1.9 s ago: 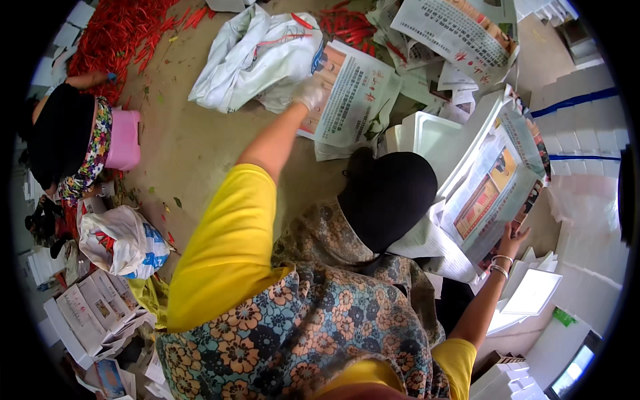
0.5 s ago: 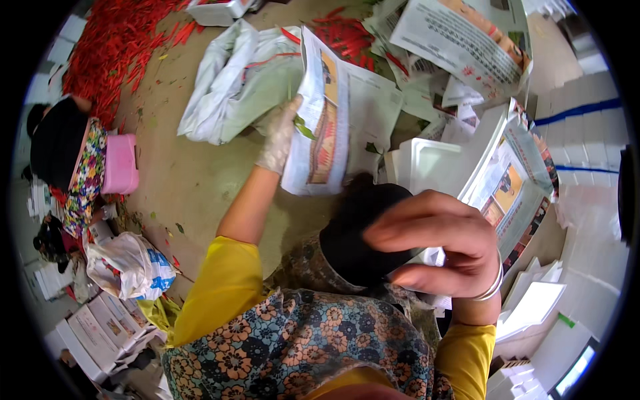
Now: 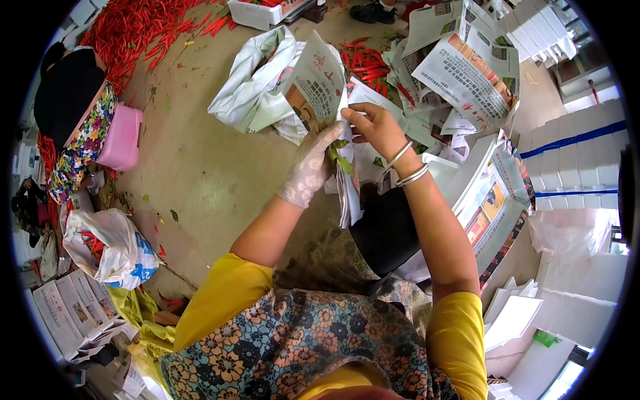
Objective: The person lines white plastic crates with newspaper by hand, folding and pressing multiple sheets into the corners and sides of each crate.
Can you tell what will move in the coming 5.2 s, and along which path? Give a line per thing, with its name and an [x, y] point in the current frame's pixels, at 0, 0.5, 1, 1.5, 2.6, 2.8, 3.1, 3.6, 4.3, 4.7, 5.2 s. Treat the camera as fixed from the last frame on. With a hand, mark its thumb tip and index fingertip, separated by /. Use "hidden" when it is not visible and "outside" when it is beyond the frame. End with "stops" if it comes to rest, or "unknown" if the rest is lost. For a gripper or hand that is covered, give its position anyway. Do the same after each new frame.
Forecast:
newspaper sheet with orange photos and red masthead: [328, 100] [338, 96] [348, 123] [366, 101] [365, 136] [366, 145] [378, 124] [400, 133] [352, 100] [341, 129] [358, 88]
left hand: [338, 123]/[344, 118] [342, 128]/[347, 116] [324, 121]/[320, 104] [378, 105]/[365, 90] [371, 117]/[368, 117] [369, 119]/[362, 118] [365, 99]/[361, 88] [392, 81]/[396, 91] [376, 136]/[376, 110] [348, 47]/[363, 81] [367, 64]/[377, 48]
right hand: [344, 112]/[348, 114] [358, 122]/[358, 111] [373, 124]/[372, 127] [371, 127]/[374, 124] [378, 119]/[378, 123] [384, 117]/[382, 122] [362, 123]/[364, 124] [350, 132]/[353, 132] [391, 98]/[392, 97] [400, 135]/[407, 111] [418, 85]/[446, 62]

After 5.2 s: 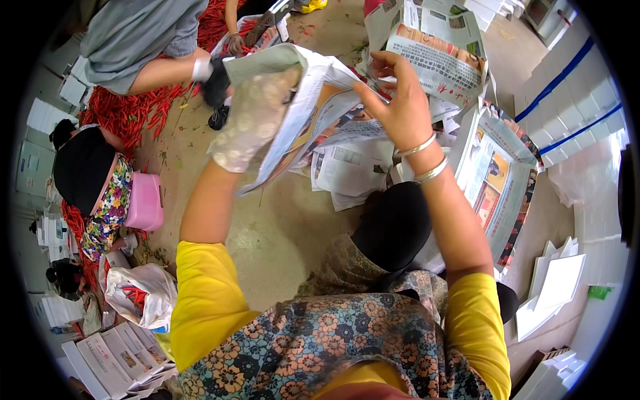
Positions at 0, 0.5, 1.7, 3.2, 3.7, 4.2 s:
newspaper sheet with orange photos and red masthead: [305, 115] [305, 157] [288, 182] [552, 121] [514, 174] [468, 187]
newspaper sheet with green field photo: hidden hidden [288, 69] [271, 202] stops
left hand: [304, 93]/[308, 76] [326, 118]/[336, 96] [224, 145]/[224, 126] [469, 141]/[469, 130] [507, 147]/[489, 100] [432, 139]/[436, 133]
right hand: [356, 92]/[376, 59] [350, 118]/[343, 89] [388, 109]/[366, 79] unknown

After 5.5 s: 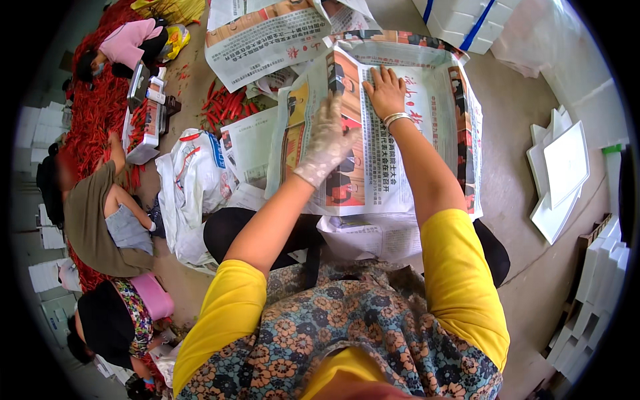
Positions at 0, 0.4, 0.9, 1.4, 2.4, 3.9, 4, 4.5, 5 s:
newspaper sheet with orange photos and red masthead: [365, 135] [369, 147] [374, 130] [377, 133] [399, 130] hidden hidden hidden hidden
newspaper sheet with green field photo: [214, 259] [214, 259] [214, 259] [214, 259] [214, 259] [237, 251] [216, 238] [198, 237] [258, 196]
white plastic crate: [395, 145] [395, 145] [395, 145] [413, 139] [438, 128] hidden hidden hidden hidden
left hand: [359, 132]/[335, 93] [342, 136]/[330, 100] [347, 129]/[333, 96] [358, 116]/[338, 106] [377, 134]/[373, 97] [234, 261]/[227, 249] [208, 249]/[204, 237] [182, 253]/[171, 230] [167, 174]/[162, 145]
right hand: [365, 83]/[374, 68] [353, 110]/[351, 94] [353, 166]/[353, 142] [377, 240]/[378, 210] [440, 234]/[441, 217] [263, 69]/[233, 50] [262, 160]/[221, 136] [206, 156]/[202, 150] [194, 56]/[200, 32]

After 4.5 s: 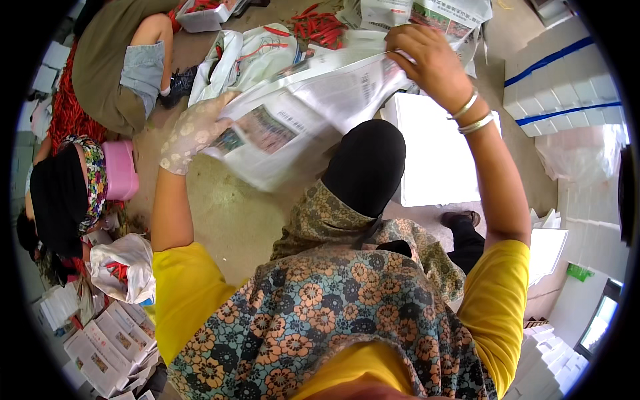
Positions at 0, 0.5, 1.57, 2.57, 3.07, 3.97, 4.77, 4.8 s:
newspaper sheet with green field photo: [300, 115] [515, 144] [526, 179] [496, 168] [480, 145] [467, 127] stops
left hand: [233, 126]/[236, 94] [358, 34]/[378, 13] [497, 89]/[508, 67] [459, 124]/[452, 115] [424, 117]/[416, 102] [457, 74]/[455, 62] [434, 117]/[443, 99] [432, 115]/[440, 95]
right hand: [391, 56]/[393, 48] [561, 75]/[563, 70] [618, 207]/[621, 194] [509, 162]/[521, 149] [484, 149]/[490, 141] [482, 150]/[489, 147] [461, 149]/[466, 131] [470, 150]/[478, 135]

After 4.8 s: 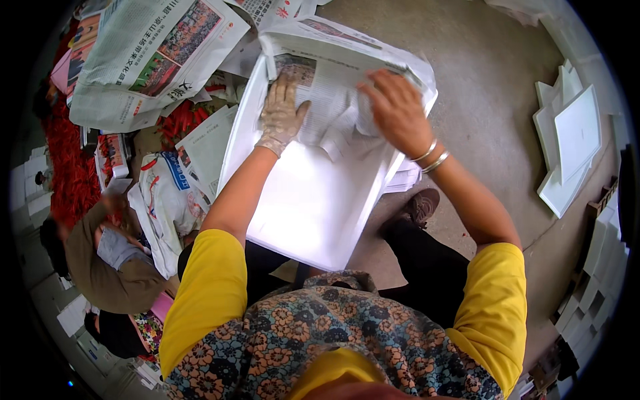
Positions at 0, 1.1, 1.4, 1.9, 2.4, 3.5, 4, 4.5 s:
newspaper sheet with green field photo: [335, 95] [326, 94] [320, 95] [319, 99] [310, 97] [309, 79] stops
black-and-white text newspaper sheet: [208, 150] [208, 150] [208, 150] [208, 150] [208, 150] [208, 150] [208, 150] [207, 189]
white plastic crate: [320, 160] [348, 171] [344, 166] [335, 159] stops
left hand: [309, 104]/[296, 76] [315, 102]/[310, 75] [292, 75]/[285, 65] [268, 99]/[273, 67] [285, 122]/[291, 109] [258, 150]/[245, 149] [238, 204]/[225, 206] [200, 219]/[196, 214]
right hand: [378, 110]/[368, 86] [399, 110]/[403, 89] [401, 116]/[404, 97] [388, 78]/[379, 50] [348, 89]/[348, 63] [356, 150]/[344, 117] [318, 181]/[302, 154] outside

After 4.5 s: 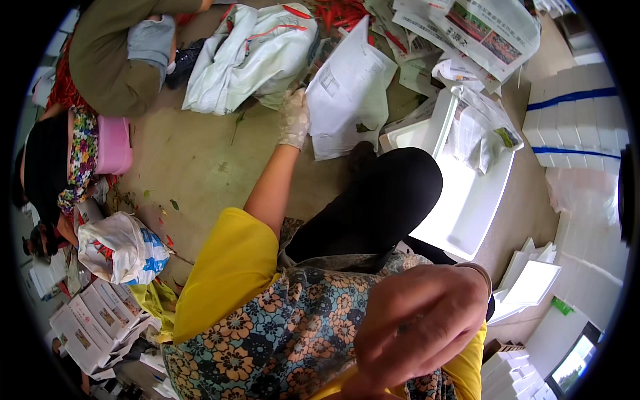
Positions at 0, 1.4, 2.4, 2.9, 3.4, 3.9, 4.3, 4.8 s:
black-and-white text newspaper sheet: [345, 88] [484, 172] [480, 185] [471, 193] [497, 174] [509, 162] [481, 172] [480, 179]
left hand: [308, 98]/[306, 90] [498, 144]/[513, 138] [508, 148]/[518, 140] [507, 161]/[512, 148] [459, 76]/[465, 66] [467, 54]/[468, 56] [454, 55]/[448, 58] [448, 67]/[440, 68]
right hand: [400, 375]/[367, 380] [513, 146]/[517, 136] [485, 172]/[498, 154] [492, 179]/[496, 192] [541, 267]/[541, 261] [544, 261]/[543, 256] [541, 245]/[533, 250] [535, 248]/[529, 250]

